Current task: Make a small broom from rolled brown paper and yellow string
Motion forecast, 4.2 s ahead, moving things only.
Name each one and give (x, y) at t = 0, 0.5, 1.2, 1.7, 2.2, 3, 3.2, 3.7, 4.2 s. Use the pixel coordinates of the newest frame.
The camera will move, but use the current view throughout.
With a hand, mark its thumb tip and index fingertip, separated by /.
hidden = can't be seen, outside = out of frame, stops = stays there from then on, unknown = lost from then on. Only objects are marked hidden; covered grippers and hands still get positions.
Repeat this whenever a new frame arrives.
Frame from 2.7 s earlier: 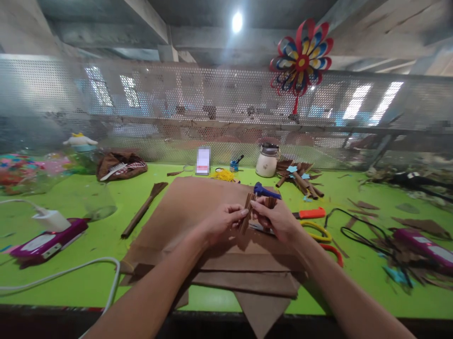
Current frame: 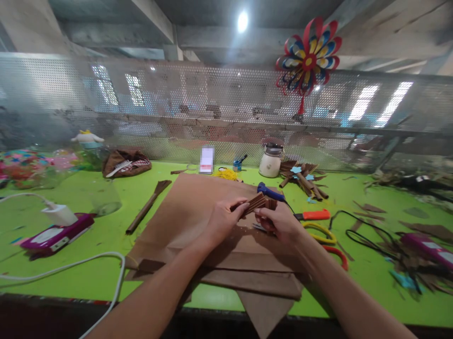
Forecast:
fringed brown paper strip: (256, 202) (253, 204) (255, 201) (252, 201) (257, 201) (255, 209) (255, 211) stops
left hand: (249, 205)/(251, 203) (248, 200)/(247, 204) (248, 203)/(246, 204) (243, 199)/(242, 203) (246, 207)/(245, 209) (251, 208)/(250, 212) (250, 208)/(247, 212) (248, 213)/(249, 213) (246, 210)/(246, 214)
right hand: (256, 211)/(260, 215) (255, 211)/(260, 215) (257, 209)/(259, 214) (256, 210)/(260, 216) (264, 204)/(262, 189) (263, 207)/(269, 211) (262, 208)/(268, 211) (261, 210)/(266, 213) (260, 211)/(266, 214)

